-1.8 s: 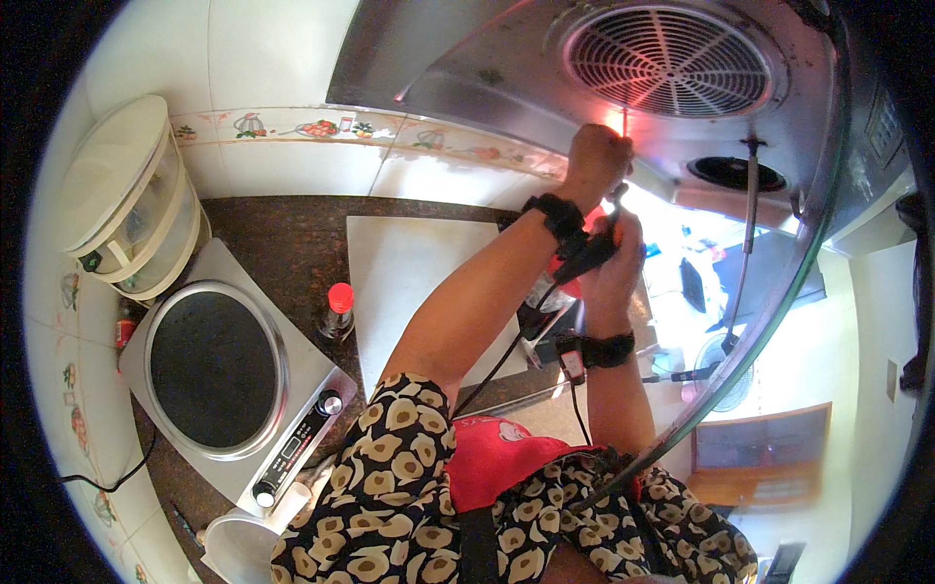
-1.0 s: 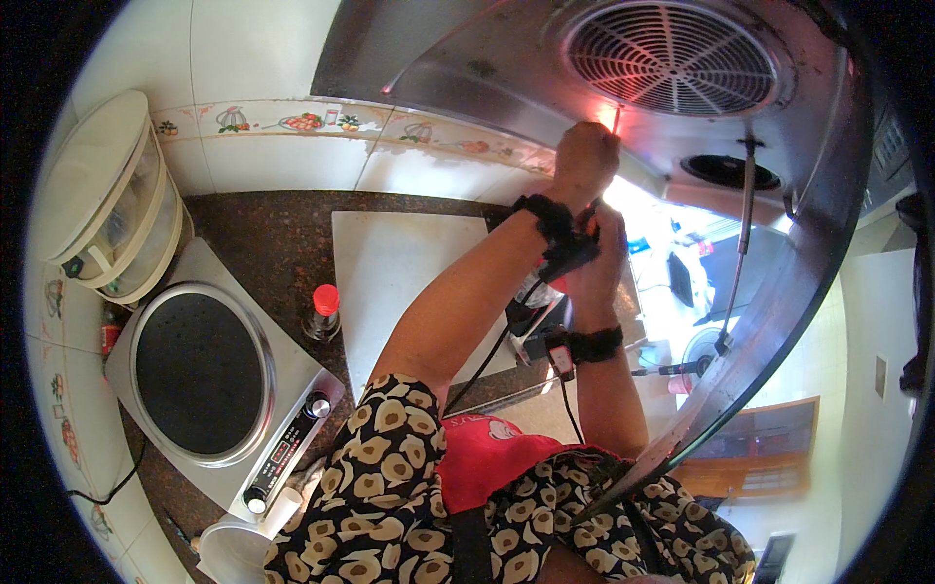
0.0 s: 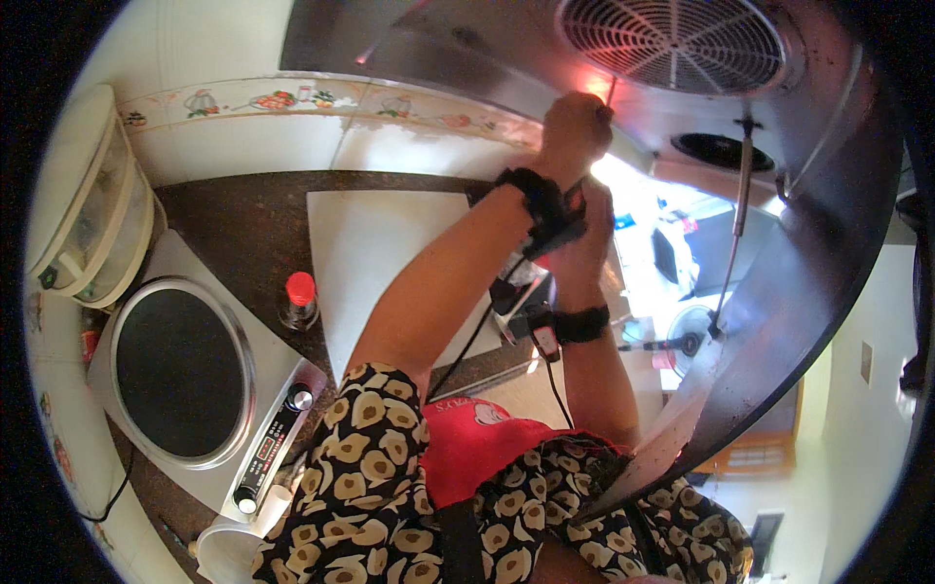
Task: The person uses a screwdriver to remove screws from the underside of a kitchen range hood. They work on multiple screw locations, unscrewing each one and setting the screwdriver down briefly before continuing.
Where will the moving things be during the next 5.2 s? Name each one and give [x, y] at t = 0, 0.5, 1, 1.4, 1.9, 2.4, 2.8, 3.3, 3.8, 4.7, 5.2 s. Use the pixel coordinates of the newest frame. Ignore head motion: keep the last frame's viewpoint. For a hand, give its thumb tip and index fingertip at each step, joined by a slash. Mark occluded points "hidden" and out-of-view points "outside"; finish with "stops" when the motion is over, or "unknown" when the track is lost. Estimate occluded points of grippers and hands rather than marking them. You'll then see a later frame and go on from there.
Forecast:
black and orange screwdriver: [584, 177] [603, 167] [605, 180] [604, 172] [596, 180] [605, 179] [610, 180] [611, 185] [602, 184] [609, 181] [599, 170]
left hand: [604, 113]/[596, 122] [619, 107]/[619, 135] [613, 124]/[617, 148] [611, 125]/[618, 149] [610, 127]/[616, 143] [610, 128]/[619, 137] [616, 130]/[618, 134] [624, 150]/[627, 156] [614, 144]/[619, 154] [620, 144]/[627, 152] [608, 134]/[619, 143]
right hand: [580, 189]/[572, 184] [607, 183]/[591, 189] [608, 188]/[594, 190] [611, 195]/[587, 186] [597, 200]/[583, 198] [595, 203]/[588, 204] [625, 223]/[595, 212] [601, 217]/[604, 218] [597, 220]/[592, 214] [610, 221]/[593, 214] [590, 222]/[585, 217]

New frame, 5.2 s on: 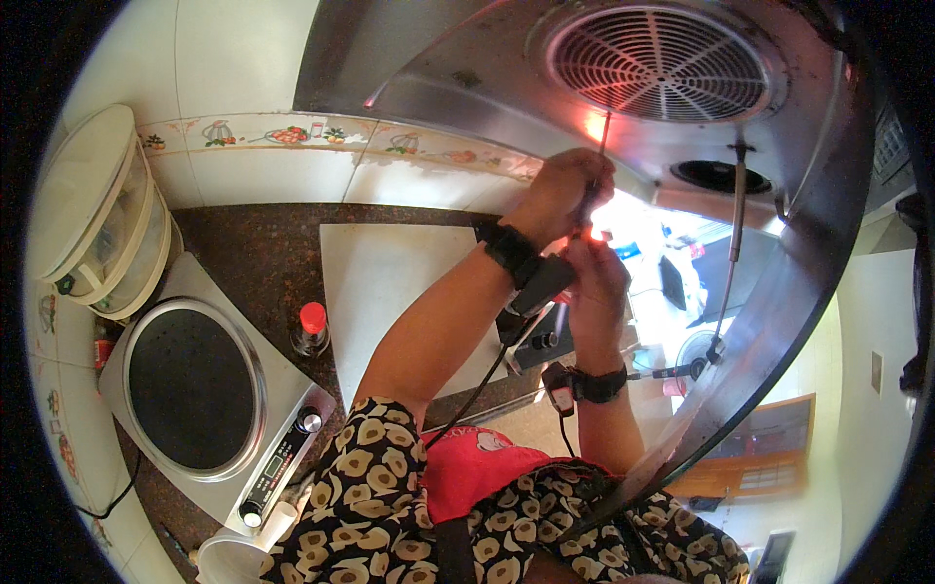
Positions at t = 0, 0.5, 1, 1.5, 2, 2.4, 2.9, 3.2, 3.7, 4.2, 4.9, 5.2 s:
black and orange screwdriver: [590, 197] [610, 213] [603, 206] [607, 207] [609, 209] [611, 211] [610, 209] [606, 211] [594, 216] [606, 227] [613, 233] [598, 215]
left hand: [598, 163]/[609, 170] [612, 185]/[614, 199] [607, 172]/[616, 183] [611, 173]/[617, 184] [615, 178]/[620, 185] [619, 184]/[619, 192] [616, 179]/[618, 187] [612, 175]/[616, 184] [609, 167]/[614, 176] [607, 126]/[604, 136] [605, 120]/[610, 128] [604, 128]/[610, 136]
right hand: [583, 247]/[579, 243] [613, 237]/[600, 238] [621, 232]/[593, 224] [620, 225]/[593, 226] [629, 239]/[598, 246] [620, 237]/[598, 243] [615, 241]/[601, 236] [614, 239]/[597, 239] [598, 238]/[589, 241] [606, 248]/[596, 234] [610, 273]/[601, 270] [610, 248]/[598, 240]

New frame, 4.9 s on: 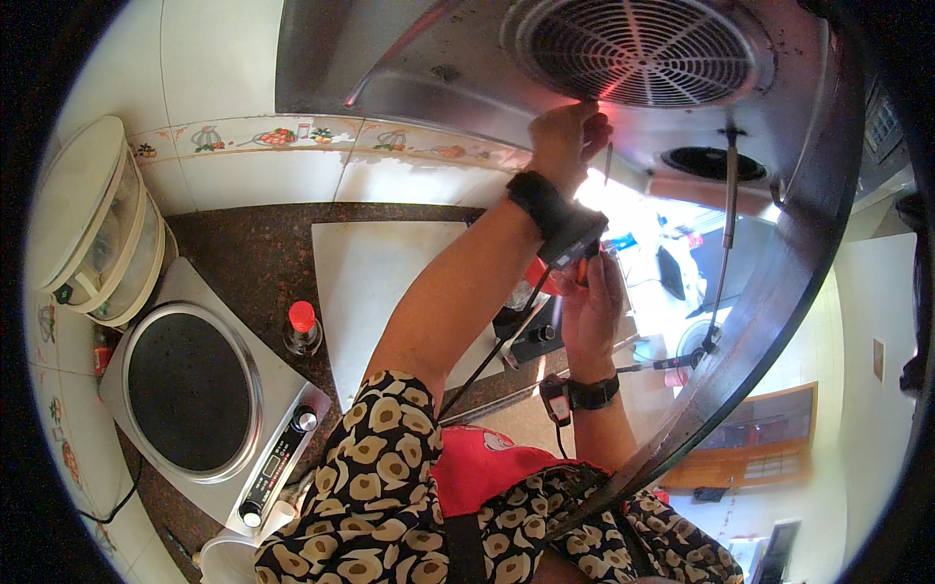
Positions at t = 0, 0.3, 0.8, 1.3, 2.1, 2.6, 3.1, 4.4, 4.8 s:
black and orange screwdriver: [602, 219] [586, 201] [583, 193] [585, 189] [582, 188] [583, 187] [584, 187] [583, 189] [578, 193]
left hand: [590, 106]/[595, 114] [588, 114]/[595, 123] [592, 114]/[600, 118] [599, 132]/[603, 139] [594, 126]/[600, 139] [593, 129]/[601, 137] [591, 127]/[600, 139] [591, 127]/[603, 138] [595, 119]/[598, 128]
right hand: [601, 259]/[592, 257] [599, 235]/[588, 227] [592, 225]/[583, 218] [594, 219]/[586, 210] [593, 229]/[580, 216] [589, 227]/[578, 216] [598, 228]/[585, 214] [594, 230]/[580, 214] [589, 235]/[580, 221]

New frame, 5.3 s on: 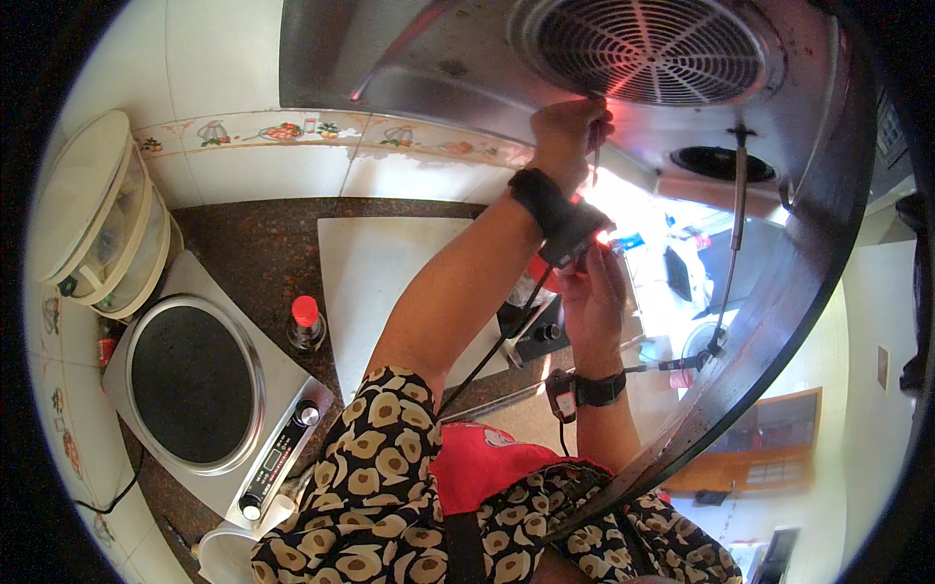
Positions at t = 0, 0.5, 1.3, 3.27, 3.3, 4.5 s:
left hand: [599, 104]/[602, 111] [606, 121]/[608, 127] [601, 121]/[604, 126] [601, 120]/[603, 123] [601, 120]/[603, 123] [603, 133]/[613, 147]
right hand: [602, 247]/[589, 231] [609, 236]/[599, 224] [601, 226]/[588, 213] [594, 232]/[584, 215] stops

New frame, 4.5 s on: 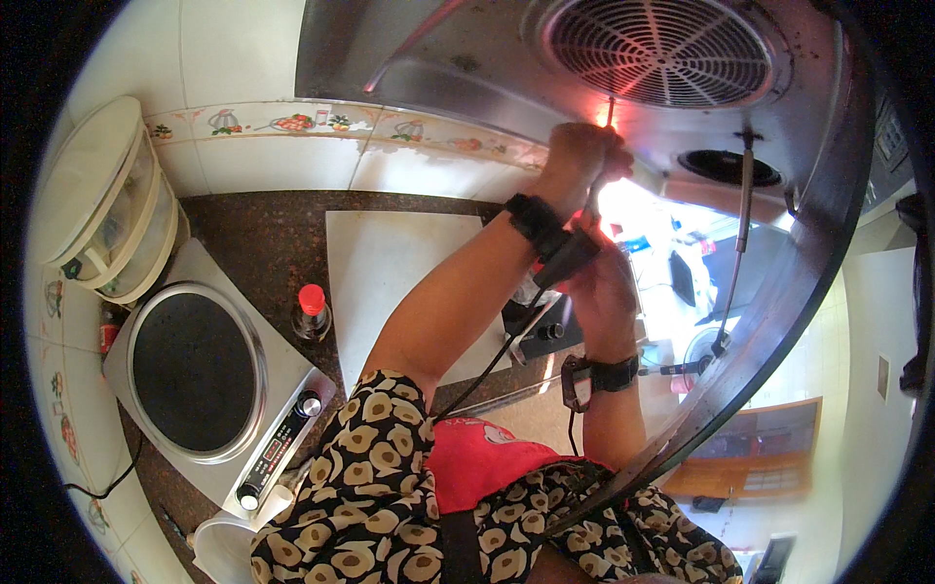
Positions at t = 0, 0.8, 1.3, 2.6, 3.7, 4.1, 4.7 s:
black and orange screwdriver: [596, 191] [609, 209] stops
left hand: [611, 132]/[621, 146] [610, 197]/[592, 198] [608, 185]/[599, 204] [608, 183]/[603, 188] stops

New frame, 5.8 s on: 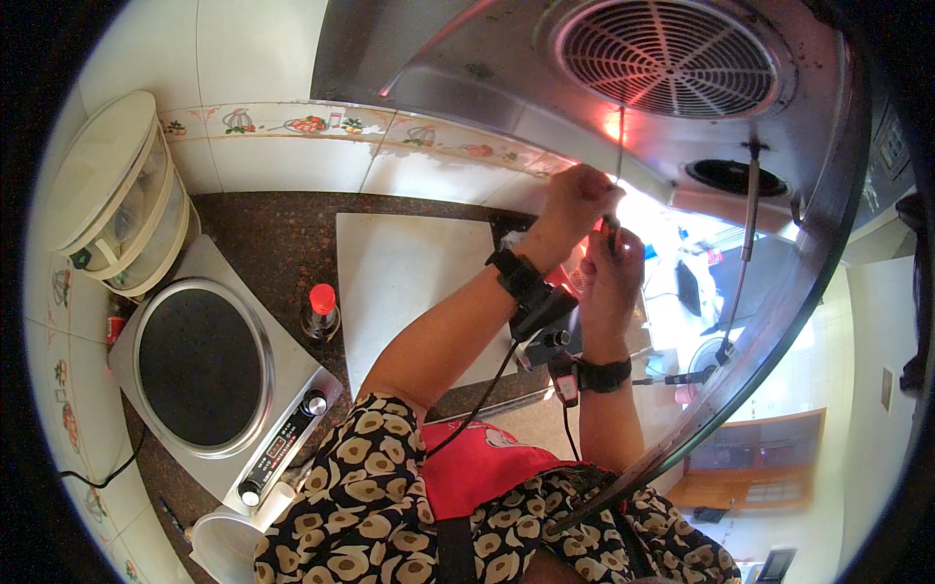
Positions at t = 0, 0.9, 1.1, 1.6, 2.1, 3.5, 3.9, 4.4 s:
black and orange screwdriver: [611, 216] [610, 211] [613, 203] [614, 206] [639, 230] [614, 195] [611, 195] [609, 208]
left hand: [619, 194]/[614, 196] [615, 189]/[620, 193] [611, 182]/[618, 189] [616, 185]/[618, 180] [625, 122]/[622, 121] [628, 140]/[629, 154] [628, 140]/[627, 151] [618, 169]/[611, 179]
right hand: [612, 232]/[604, 228] [613, 233]/[611, 228] [622, 231]/[616, 222] [623, 232]/[608, 226] [642, 265]/[633, 243] [619, 236]/[608, 226] [621, 234]/[608, 223] [615, 232]/[598, 227]

